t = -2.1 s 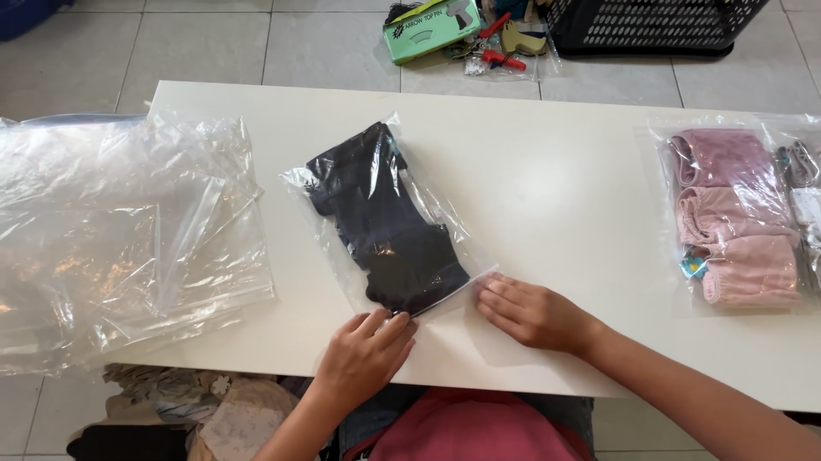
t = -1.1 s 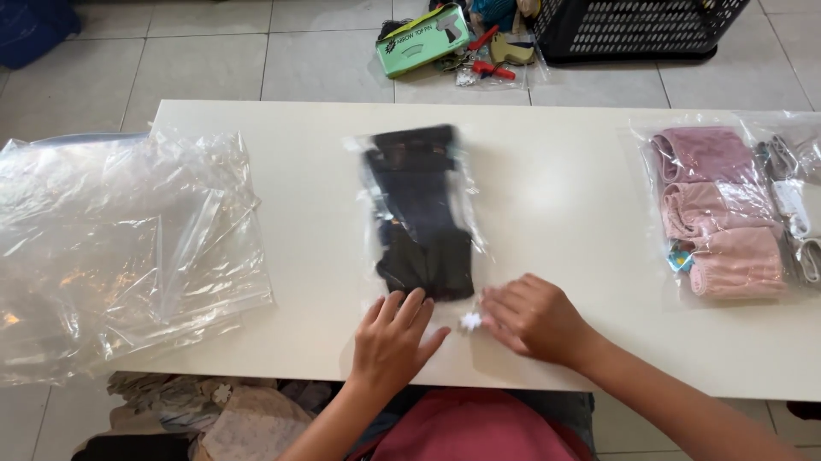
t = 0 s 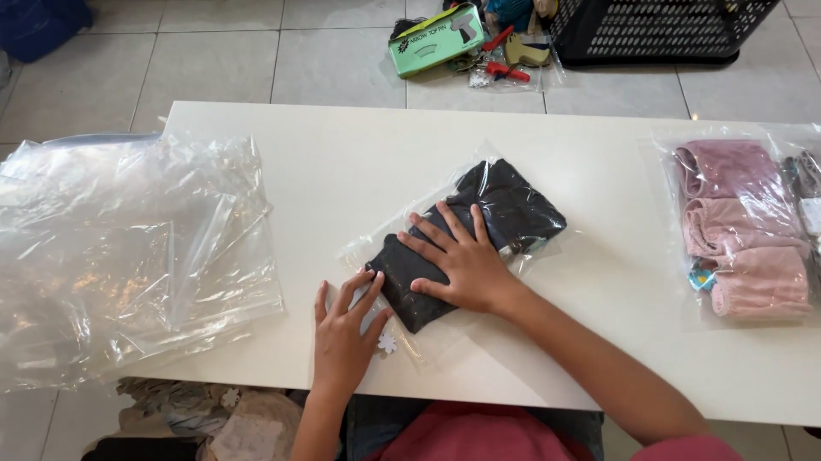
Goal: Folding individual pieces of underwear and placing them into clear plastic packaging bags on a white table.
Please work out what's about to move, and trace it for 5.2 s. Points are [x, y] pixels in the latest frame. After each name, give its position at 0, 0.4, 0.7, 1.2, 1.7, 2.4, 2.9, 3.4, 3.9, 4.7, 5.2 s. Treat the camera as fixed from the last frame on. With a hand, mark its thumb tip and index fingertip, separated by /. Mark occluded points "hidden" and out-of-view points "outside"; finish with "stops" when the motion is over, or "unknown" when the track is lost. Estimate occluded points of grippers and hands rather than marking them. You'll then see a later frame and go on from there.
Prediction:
clear zip bag of dark underwear: [462, 246] [461, 249] [461, 249] [460, 250] [490, 277] [518, 319] [509, 324] [510, 332] [510, 329] [493, 321] [495, 321]
left hand: [389, 311]/[382, 276] [387, 312]/[381, 277] [384, 312]/[377, 276] [383, 313]/[367, 274] [394, 294]/[388, 283] [450, 233]/[456, 225] [492, 218]/[485, 220] [494, 217]/[488, 217] [488, 220]/[481, 210] [499, 205]/[493, 206] [492, 208]/[481, 214]
right hand: [411, 283]/[400, 231] [452, 245]/[450, 192] [416, 278]/[402, 224] [395, 309]/[372, 251] [405, 305]/[409, 249] [496, 227]/[508, 195] [524, 208]/[525, 208] [525, 214]/[524, 215] stops

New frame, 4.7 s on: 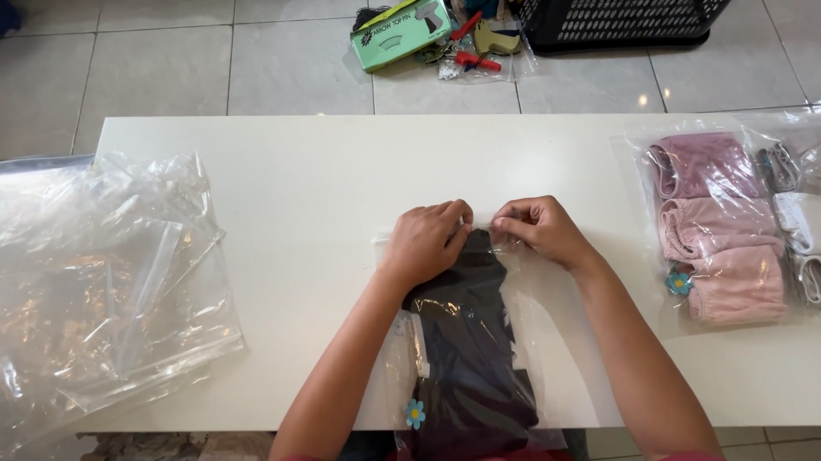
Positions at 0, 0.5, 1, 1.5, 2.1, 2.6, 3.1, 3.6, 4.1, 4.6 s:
left hand: [466, 224]/[461, 224] [459, 226]/[449, 233] [463, 235]/[454, 238] [462, 238]/[454, 243] [459, 231]/[451, 242] [462, 240]/[456, 243] [461, 243]/[456, 247] [465, 244]/[456, 250] [459, 238]/[451, 243] [458, 240]/[450, 246]
right hand: [496, 226]/[489, 228] [494, 226]/[491, 231] [486, 233]/[485, 236] [478, 234]/[481, 241] [478, 240]/[478, 244] [477, 240]/[478, 245] [478, 241]/[477, 245] [476, 241]/[481, 249] [481, 240]/[489, 246] [472, 240]/[476, 245]

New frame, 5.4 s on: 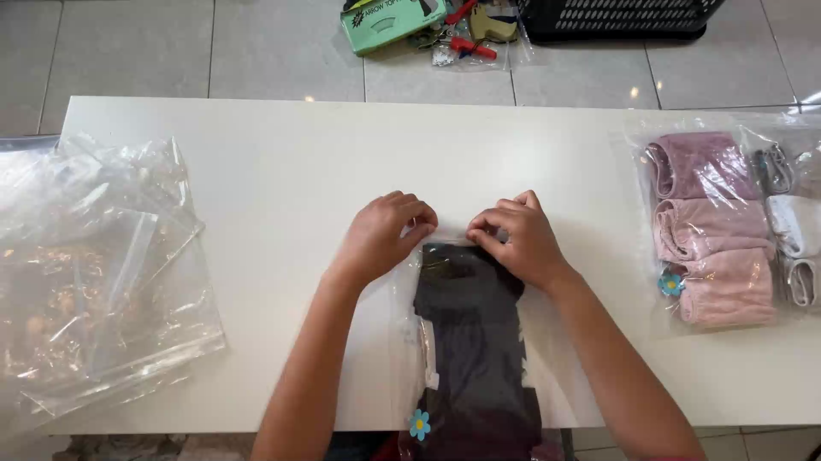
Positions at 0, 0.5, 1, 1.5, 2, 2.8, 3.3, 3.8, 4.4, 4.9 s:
left hand: [431, 230]/[430, 229] [429, 232]/[441, 233] [427, 234]/[443, 236] [440, 240]/[452, 236] [423, 252]/[430, 251] [422, 270]/[420, 264] [425, 261]/[409, 257] [452, 230]/[431, 190] [455, 245]/[441, 199] [456, 244]/[440, 201]
right hand: [470, 232]/[474, 235] [465, 229]/[466, 229] [467, 231]/[465, 233] [470, 233]/[469, 237] [466, 237]/[465, 239] [467, 237]/[467, 241] [467, 237]/[467, 239] [492, 230]/[489, 233] [535, 181]/[533, 202] [478, 237]/[475, 241]

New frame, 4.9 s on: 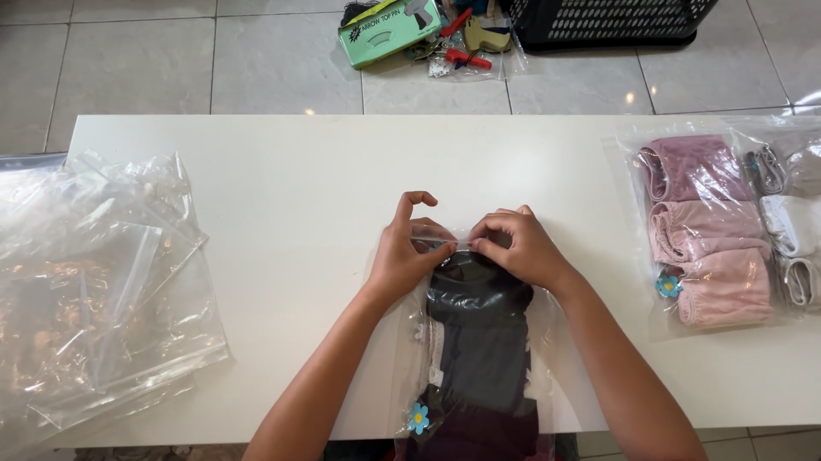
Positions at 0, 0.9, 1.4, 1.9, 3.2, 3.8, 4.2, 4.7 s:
left hand: [452, 250]/[436, 208] [455, 248]/[437, 211] [455, 247]/[434, 219] [451, 240]/[427, 213] [447, 245]/[433, 201] [445, 234]/[432, 198] [445, 236]/[434, 198] [443, 227]/[438, 192]
right hand: [474, 243]/[471, 246] [467, 243]/[468, 248] [462, 241]/[464, 247] [467, 240]/[469, 244] [467, 221]/[468, 228] [465, 225]/[464, 230] [461, 229]/[459, 231] [460, 237]/[455, 237]

